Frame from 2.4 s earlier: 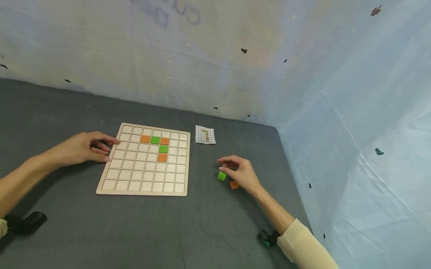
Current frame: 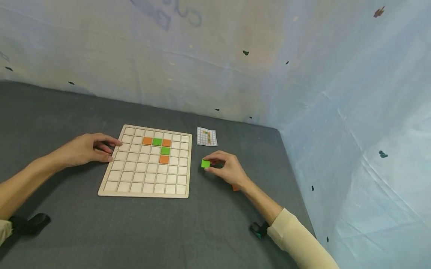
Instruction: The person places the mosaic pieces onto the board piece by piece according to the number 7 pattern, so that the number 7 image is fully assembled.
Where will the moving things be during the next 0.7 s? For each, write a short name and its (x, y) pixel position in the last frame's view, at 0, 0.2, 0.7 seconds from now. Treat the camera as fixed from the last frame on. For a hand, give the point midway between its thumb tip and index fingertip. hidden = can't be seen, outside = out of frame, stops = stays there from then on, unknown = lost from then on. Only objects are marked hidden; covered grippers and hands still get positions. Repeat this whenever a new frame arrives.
green square tile: (205, 164) (199, 162) (183, 162)
right hand: (202, 165) (195, 164) (180, 164)

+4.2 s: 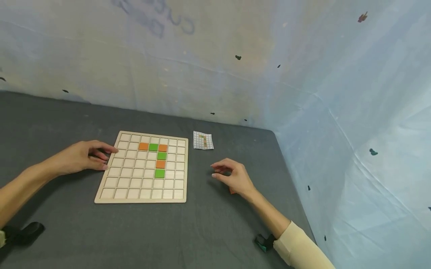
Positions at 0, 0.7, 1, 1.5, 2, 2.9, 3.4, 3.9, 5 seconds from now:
orange square tile: (232, 191) (232, 191) (232, 191) (232, 188) (226, 180) (195, 173) (180, 176) (165, 181) (161, 183)
right hand: (210, 172) (229, 184) (230, 188) (228, 190) (223, 182) (193, 175) (178, 177) (161, 182) (159, 184)

